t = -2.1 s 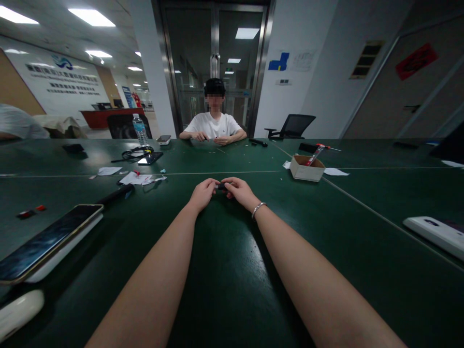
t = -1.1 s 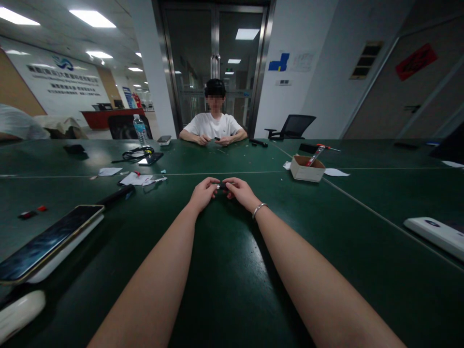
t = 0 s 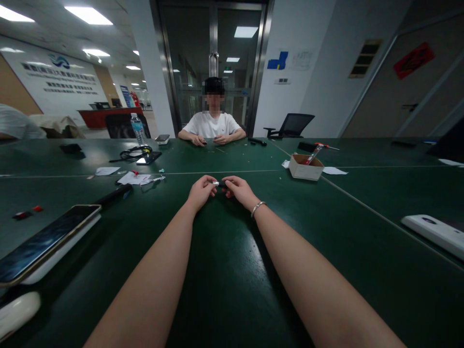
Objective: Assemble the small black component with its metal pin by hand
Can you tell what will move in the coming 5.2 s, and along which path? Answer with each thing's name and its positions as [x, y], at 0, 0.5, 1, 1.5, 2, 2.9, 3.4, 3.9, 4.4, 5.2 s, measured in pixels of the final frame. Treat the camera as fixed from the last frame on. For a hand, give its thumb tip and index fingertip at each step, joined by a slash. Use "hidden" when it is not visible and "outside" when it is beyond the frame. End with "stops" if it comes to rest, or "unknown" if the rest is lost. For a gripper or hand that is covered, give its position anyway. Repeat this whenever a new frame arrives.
left hand: [214, 185]/[216, 183] [215, 184]/[216, 183] [217, 185]/[216, 183] [216, 180]/[215, 192] [209, 177]/[211, 192] [210, 178]/[212, 194] [211, 177]/[213, 194] [215, 183]/[214, 181] stops

